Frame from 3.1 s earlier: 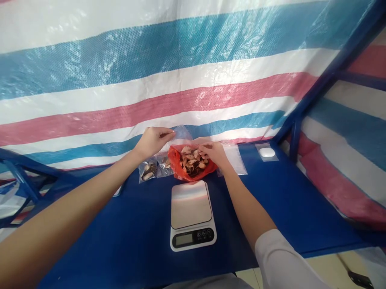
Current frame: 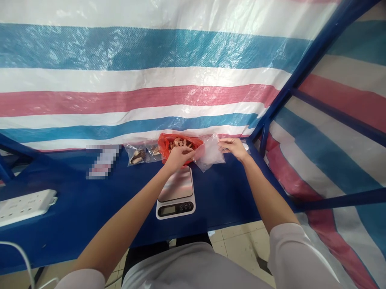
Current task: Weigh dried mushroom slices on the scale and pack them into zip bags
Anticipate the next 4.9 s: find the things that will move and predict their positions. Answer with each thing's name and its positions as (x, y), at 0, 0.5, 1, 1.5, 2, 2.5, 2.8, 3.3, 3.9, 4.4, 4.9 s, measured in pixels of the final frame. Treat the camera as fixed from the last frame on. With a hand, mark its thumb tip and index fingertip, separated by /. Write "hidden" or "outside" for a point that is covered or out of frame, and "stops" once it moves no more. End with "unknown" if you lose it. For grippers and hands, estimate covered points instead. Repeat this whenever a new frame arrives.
left hand: (198, 152)/(196, 155) (215, 163)/(217, 160) (214, 162)/(214, 162) (216, 167)/(214, 161) (215, 165)/(212, 159) (218, 166)/(215, 158) (208, 169)/(208, 163) (154, 169)/(157, 162) (154, 174)/(154, 165) stops
right hand: (217, 144)/(217, 140) (214, 136)/(212, 136) (217, 138)/(212, 136) (212, 149)/(207, 146) (210, 148)/(205, 145) (216, 148)/(211, 144) (216, 159)/(212, 157) (203, 168)/(200, 162) stops

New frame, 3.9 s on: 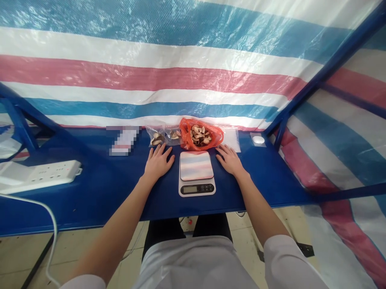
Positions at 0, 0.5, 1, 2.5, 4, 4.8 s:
clear zip bag with mushroom slices: (157, 136) (157, 136) (157, 136) (155, 132) (190, 149) (191, 147)
left hand: (173, 156)/(171, 148) (173, 156)/(172, 147) (173, 156)/(171, 147) (159, 141)/(164, 137) (182, 149)/(182, 140) (191, 144)/(190, 140)
right hand: (217, 155)/(214, 149) (217, 155)/(215, 149) (216, 155)/(214, 149) (220, 153)/(217, 147) (203, 140)/(201, 137) (195, 137)/(194, 135)

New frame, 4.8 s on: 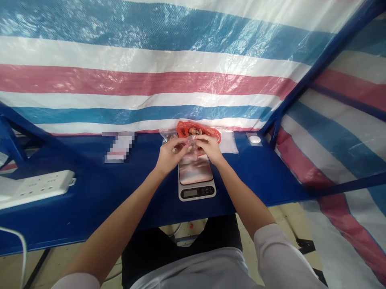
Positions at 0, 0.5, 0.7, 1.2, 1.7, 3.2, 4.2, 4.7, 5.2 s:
left hand: (189, 147)/(189, 143) (186, 144)/(185, 145) (186, 145)/(186, 146) (186, 143)/(185, 147) (186, 144)/(185, 148) (188, 147)/(187, 149) (188, 149)/(187, 151) stops
right hand: (193, 140)/(192, 138) (188, 137)/(185, 137) (188, 139)/(186, 140) (186, 148)/(183, 146) (187, 149)/(186, 149) (189, 150)/(189, 154) (189, 151)/(188, 156) (189, 151)/(188, 155) (189, 148)/(188, 152)

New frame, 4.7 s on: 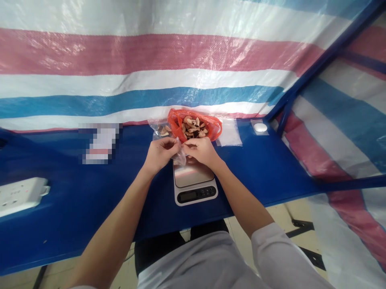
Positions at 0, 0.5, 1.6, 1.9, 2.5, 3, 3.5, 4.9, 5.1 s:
clear zip bag with mushroom slices: (180, 154) (179, 153) (176, 148) (174, 148) (178, 151) (172, 149) (170, 145) (189, 115) (188, 113)
left hand: (183, 146)/(180, 147) (179, 144)/(178, 147) (172, 144)/(170, 146) (174, 144)/(173, 146) (181, 142)/(179, 144) (167, 145)/(162, 149) (171, 140)/(167, 133) (188, 123)/(180, 127) (185, 116)/(180, 116)
right hand: (184, 147)/(183, 152) (184, 144)/(182, 148) (188, 140)/(186, 142) (182, 143)/(182, 144) (182, 145)/(181, 149) (184, 141)/(184, 145) (184, 134)/(183, 139) (200, 111)/(198, 116) (202, 111)/(200, 115)

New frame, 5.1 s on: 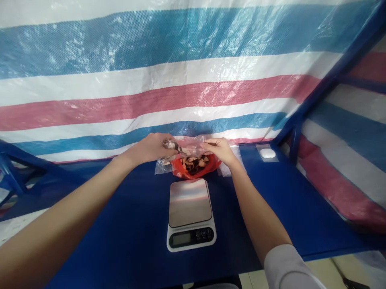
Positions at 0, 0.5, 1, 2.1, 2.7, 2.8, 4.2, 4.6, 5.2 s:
clear zip bag with mushroom slices: (186, 147) (189, 145) (188, 144) (187, 144) (192, 142) (192, 142) (193, 144) (189, 143) (184, 142)
left hand: (181, 152)/(178, 150) (180, 146)/(179, 143) (181, 142)/(178, 139) (182, 141)/(179, 137) (182, 138)/(184, 141) (183, 139)/(185, 141) (185, 137)/(185, 142) (184, 135)/(183, 142) (178, 134)/(176, 139)
right hand: (199, 145)/(199, 147) (204, 138)/(203, 136) (199, 145)/(197, 147) (203, 149)/(201, 152) (205, 147)/(204, 149) (205, 148)/(205, 150) (206, 148)/(204, 151) (203, 150)/(201, 154) (198, 153)/(195, 155)

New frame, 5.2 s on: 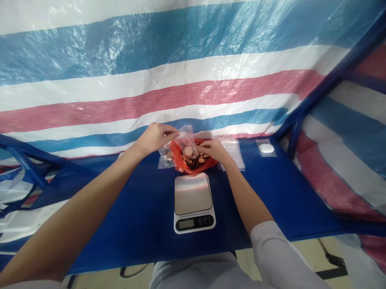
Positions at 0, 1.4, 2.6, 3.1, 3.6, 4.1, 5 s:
left hand: (181, 134)/(179, 138) (169, 137)/(170, 139) (172, 132)/(170, 136) (169, 131)/(169, 135) (171, 129)/(170, 133) (173, 135)/(174, 138) (171, 138)/(172, 140)
right hand: (199, 149)/(197, 151) (194, 151)/(194, 151) (194, 148)/(193, 148) (190, 148)/(190, 148) (195, 145)/(195, 145) (194, 151)/(193, 151) (199, 150)/(199, 149)

